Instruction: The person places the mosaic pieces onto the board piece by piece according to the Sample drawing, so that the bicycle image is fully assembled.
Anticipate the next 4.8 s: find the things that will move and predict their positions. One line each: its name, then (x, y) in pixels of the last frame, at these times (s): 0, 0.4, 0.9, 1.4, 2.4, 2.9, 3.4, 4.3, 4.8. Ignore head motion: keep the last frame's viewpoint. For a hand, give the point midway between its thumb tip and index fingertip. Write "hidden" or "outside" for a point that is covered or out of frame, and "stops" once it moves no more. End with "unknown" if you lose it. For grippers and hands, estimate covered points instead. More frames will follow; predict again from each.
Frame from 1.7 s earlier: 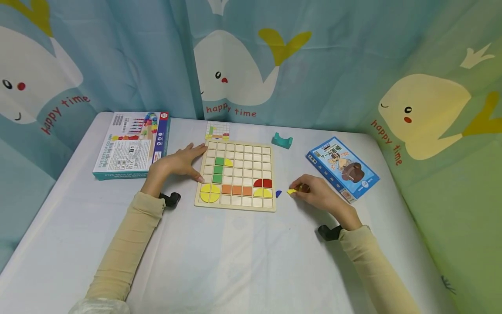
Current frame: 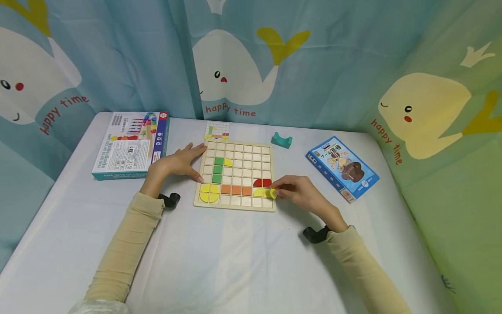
yellow quarter-circle mosaic piece: (272, 194) (262, 198) (258, 202) stops
yellow quarter-circle mosaic piece: hidden hidden (299, 191) (299, 191) (298, 191) (298, 191) (299, 191) (292, 193) (283, 195)
right hand: (282, 192) (271, 196) (268, 199) (265, 201) (291, 194) (306, 192) (309, 192) (302, 192) (294, 193)

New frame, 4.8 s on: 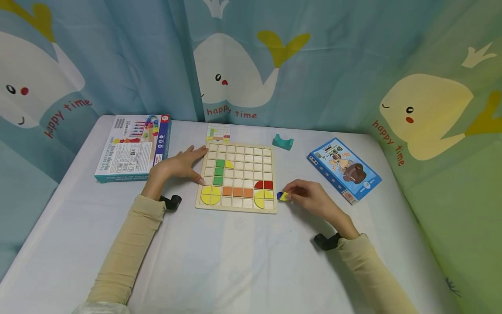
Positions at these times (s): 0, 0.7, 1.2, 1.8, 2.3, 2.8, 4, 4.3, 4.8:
yellow quarter-circle mosaic piece: (285, 197) (272, 202) stops
right hand: (296, 195) (283, 199) (278, 203) (279, 200) (281, 198) (289, 195) (289, 198) (289, 197) (282, 195)

